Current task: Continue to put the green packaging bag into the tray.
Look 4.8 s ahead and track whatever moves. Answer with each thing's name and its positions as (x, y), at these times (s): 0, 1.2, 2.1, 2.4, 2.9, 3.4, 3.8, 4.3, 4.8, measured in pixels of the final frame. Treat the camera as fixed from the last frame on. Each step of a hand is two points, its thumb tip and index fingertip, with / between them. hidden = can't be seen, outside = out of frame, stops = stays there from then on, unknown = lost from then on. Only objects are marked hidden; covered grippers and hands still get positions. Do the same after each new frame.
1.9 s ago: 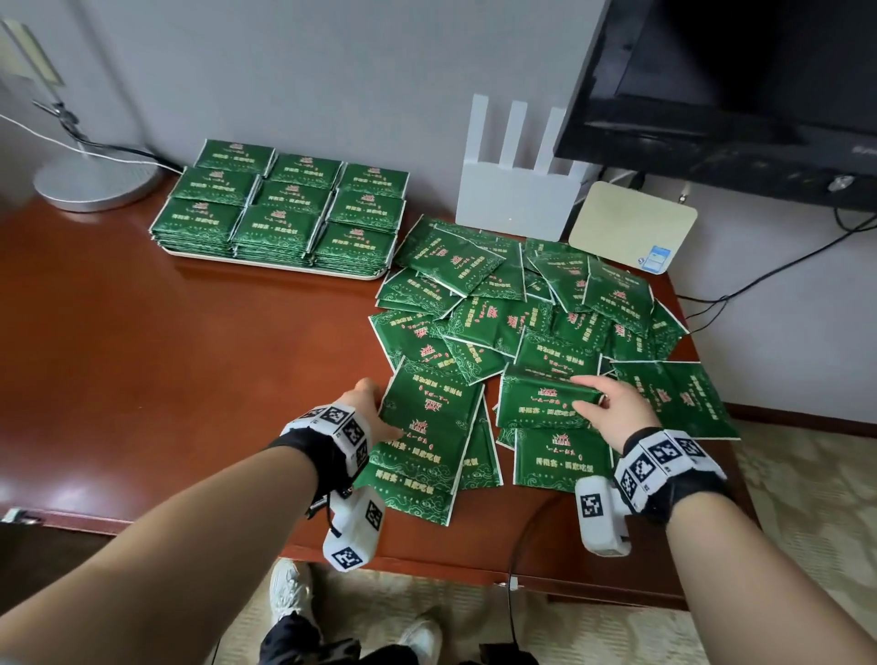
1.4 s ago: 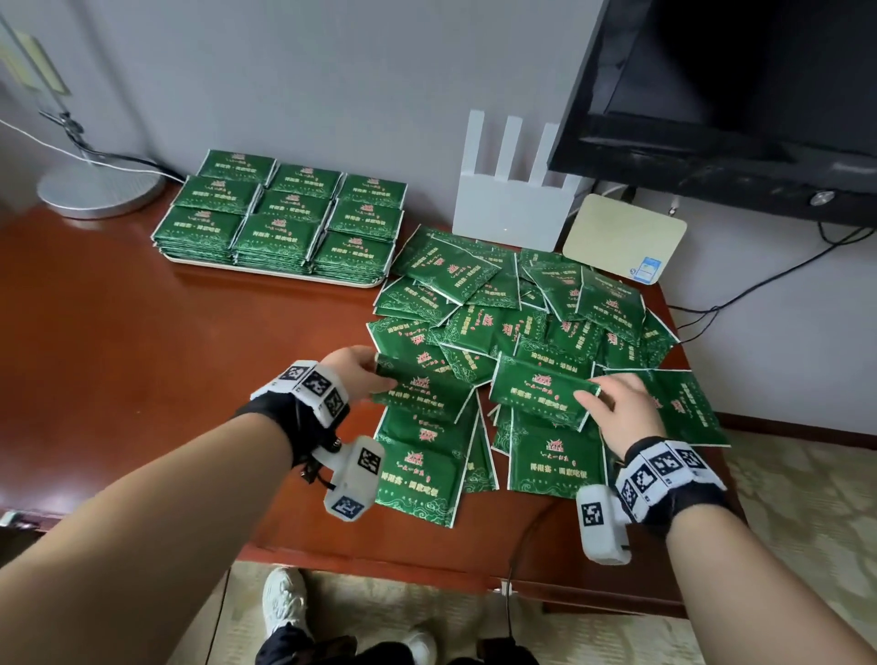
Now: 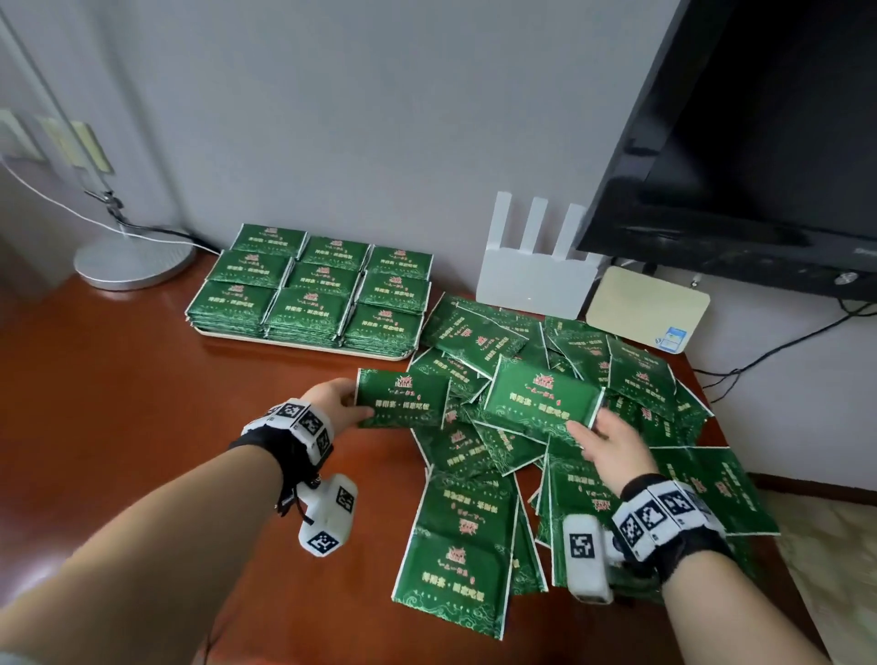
green packaging bag: (401, 398) (314, 272) (321, 274) stops
green packaging bag: (543, 400) (386, 323) stops
green packaging bag: hidden hidden hidden (479, 508) (479, 508) (480, 513) (478, 479) (469, 484) (452, 446)
left hand: (369, 410)/(366, 394) (277, 271)/(277, 269) (283, 265)/(279, 251) (322, 277)/(324, 254) (429, 420)/(439, 409) (436, 490)/(435, 445) (429, 493)/(416, 454) (414, 536)/(430, 469) (418, 460)/(414, 456)
right hand: (566, 421)/(564, 422) (409, 324)/(423, 317) (413, 318)/(410, 319) (442, 298)/(443, 296) (529, 454)/(535, 447) (508, 502)/(519, 475) (520, 461)/(525, 428) (509, 480)/(500, 471) (494, 454)/(495, 459)

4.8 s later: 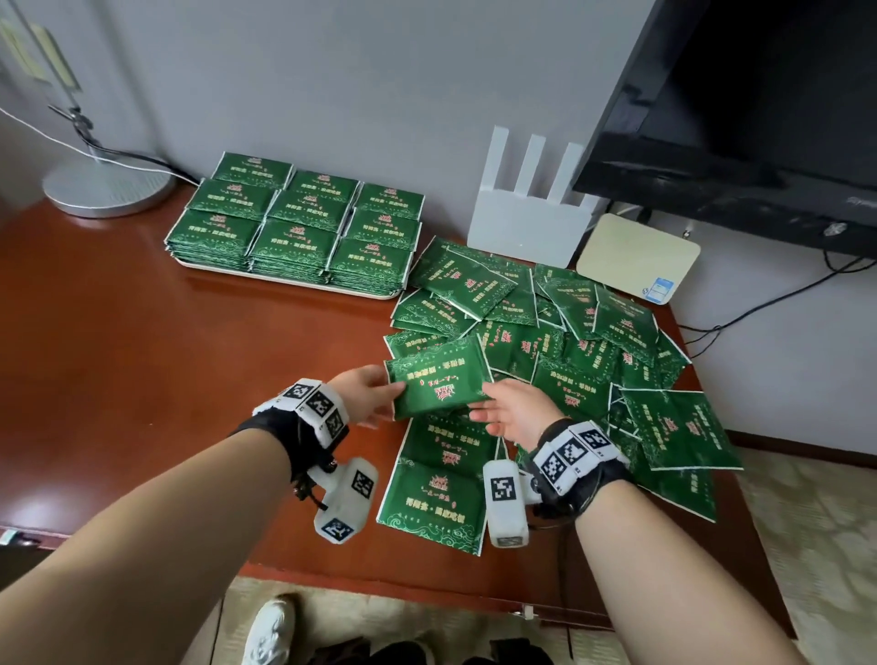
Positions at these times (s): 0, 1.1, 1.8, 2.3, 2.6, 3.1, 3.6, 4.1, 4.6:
green packaging bag: (438, 377) (394, 396) (336, 367) (343, 371) (345, 366) (345, 387) (305, 297) (196, 142) (240, 157)
green packaging bag: (441, 480) (427, 472) (437, 422) (440, 407) (431, 392) (437, 418) (432, 316) (329, 154) (325, 168)
left hand: (404, 390)/(401, 388) (363, 390)/(384, 368) (310, 369)/(316, 338) (315, 372)/(308, 359) (315, 373)/(316, 364) (308, 390)/(303, 380) (264, 296)/(262, 288) (160, 143)/(158, 153) (207, 152)/(209, 162)
right hand: (479, 386)/(479, 391) (450, 486)/(496, 458) (474, 439)/(482, 405) (461, 420)/(467, 404) (462, 392)/(464, 395) (460, 425)/(457, 410) (457, 343)/(454, 347) (363, 170)/(373, 168) (346, 167)/(362, 170)

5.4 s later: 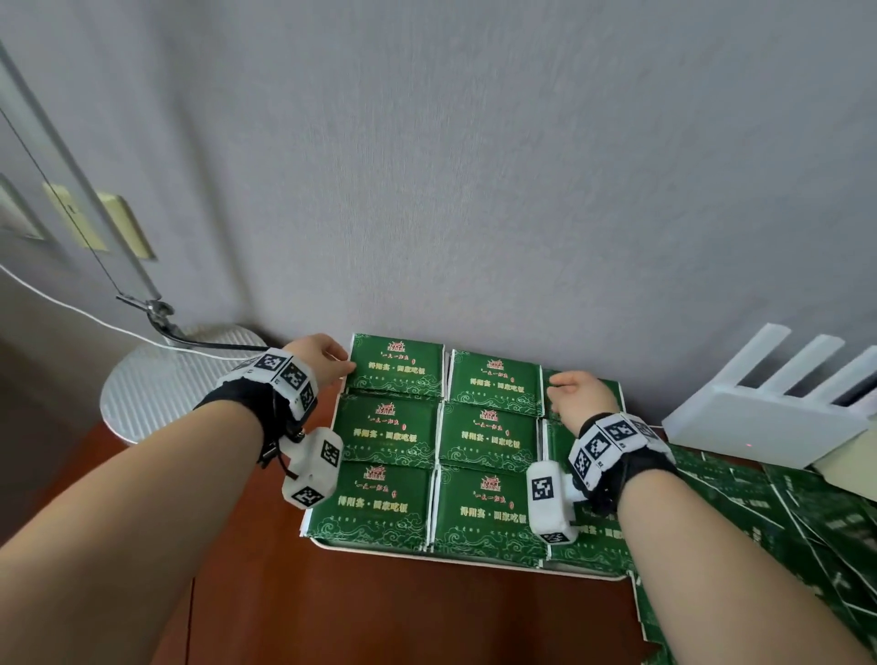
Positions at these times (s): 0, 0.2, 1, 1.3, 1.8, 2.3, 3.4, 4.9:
left hand: (355, 363)/(343, 358) (359, 364)/(338, 336) outside outside outside outside outside outside
right hand: (549, 388)/(547, 383) (576, 404)/(580, 387) outside outside outside outside outside outside

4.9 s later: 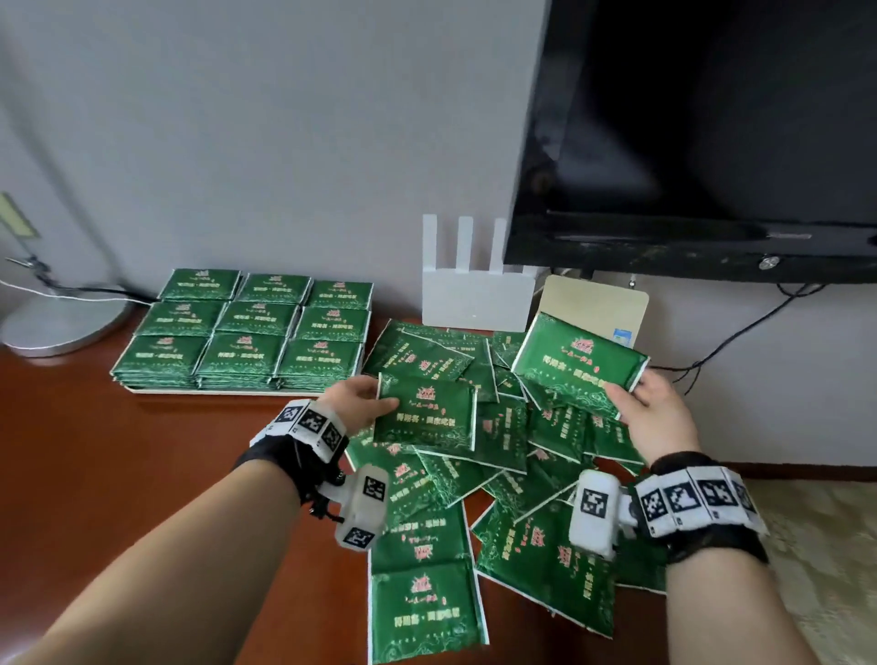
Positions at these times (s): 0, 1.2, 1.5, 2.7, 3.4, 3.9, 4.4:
green packaging bag: (426, 411) (170, 307) stops
green packaging bag: (580, 365) (337, 279) (338, 287) stops
green packaging bag: (548, 559) (548, 559) (548, 559) (548, 559) (548, 559) (534, 548) (539, 561)
left hand: (398, 400)/(394, 403) (140, 301)/(144, 306) (138, 310)/(142, 309) (136, 297)/(125, 284) (321, 467)/(341, 460) (400, 582)/(387, 511) (385, 596)/(364, 534)
right hand: (602, 384)/(603, 366) (352, 276)/(362, 280) (359, 282)/(366, 285) (370, 278)/(387, 271) (472, 431)/(489, 395) (522, 536)/(561, 478) (560, 554)/(573, 524)

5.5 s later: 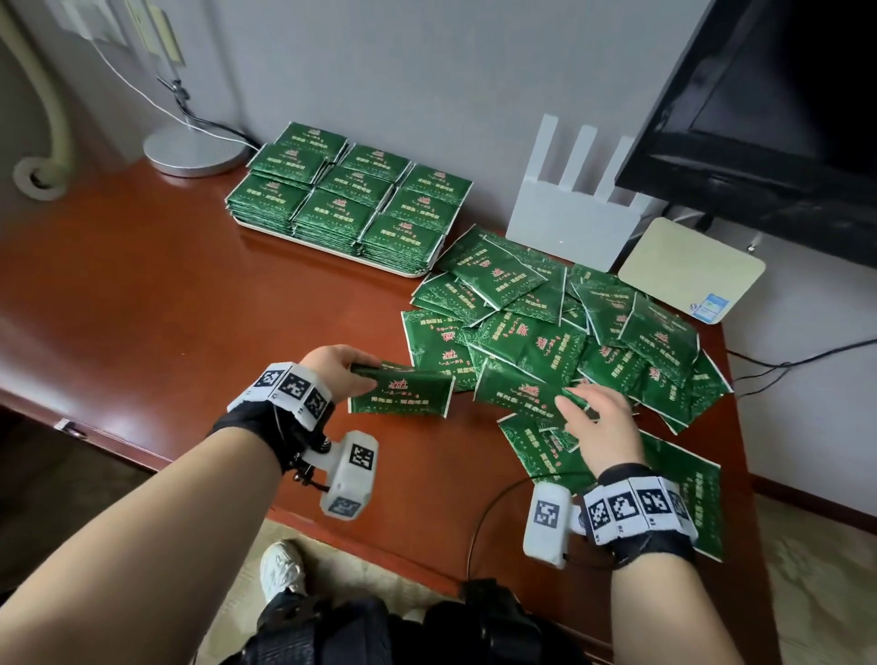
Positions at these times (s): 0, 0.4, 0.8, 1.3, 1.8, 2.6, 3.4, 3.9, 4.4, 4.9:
green packaging bag: (401, 391) (394, 385) (390, 377) (447, 357) (412, 277) (335, 164) (355, 183) stops
green packaging bag: (528, 394) (513, 402) (494, 409) (466, 400) (437, 326) (429, 190) (420, 205) stops
left hand: (370, 381)/(382, 362) (366, 384)/(358, 379) (360, 378)/(362, 360) (441, 361)/(432, 370) (385, 289)/(393, 286) (301, 145)/(305, 153) (325, 160)/(322, 161) (320, 160)/(319, 157) (342, 173)/(353, 162) (430, 344)/(449, 330)
right hand: (558, 400)/(560, 390) (544, 408)/(545, 390) (526, 410)/(524, 400) (499, 374)/(498, 366) (464, 336)/(465, 333) (453, 203)/(457, 217) (443, 206)/(459, 214) (446, 210)/(455, 213) (499, 223)/(514, 221) (565, 425)/(595, 410)

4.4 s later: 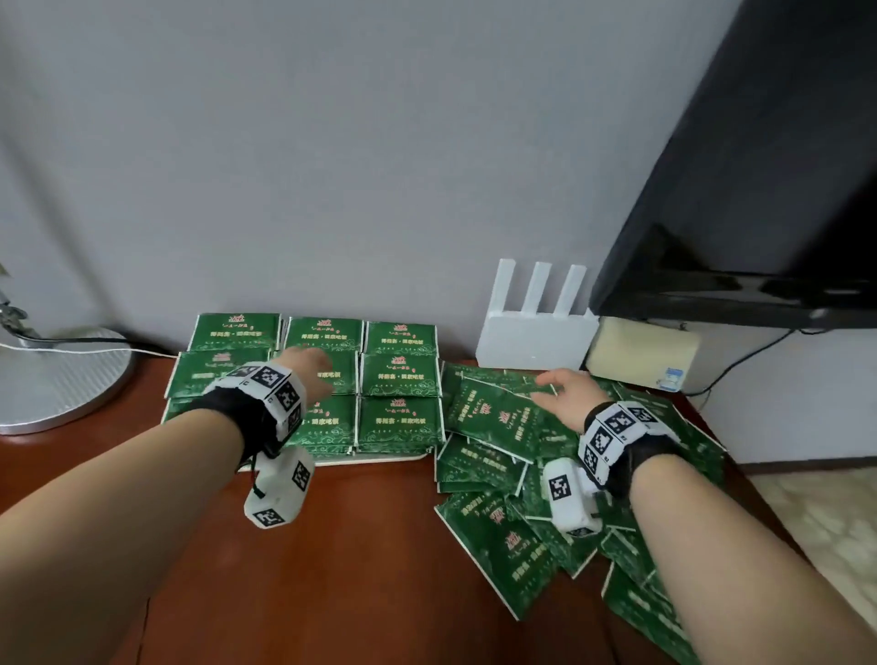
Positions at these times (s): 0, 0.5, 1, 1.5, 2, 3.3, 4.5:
green packaging bag: (499, 546) (499, 546) (519, 596) (516, 619) (530, 610) (515, 595) (360, 514)
green packaging bag: (651, 606) (651, 606) (651, 606) (664, 609) (679, 596) (661, 603) (488, 496)
left hand: (335, 387)/(333, 364) (517, 558)/(514, 521) (536, 637)/(524, 600) outside/(469, 620) (541, 649)/(517, 630) (516, 597)/(497, 553) (345, 553)/(315, 483)
right hand: (531, 393)/(535, 380) (685, 589)/(686, 548) (687, 618)/(684, 582) (707, 625)/(727, 579) (733, 615)/(739, 564) (687, 577)/(681, 570) (527, 507)/(519, 501)

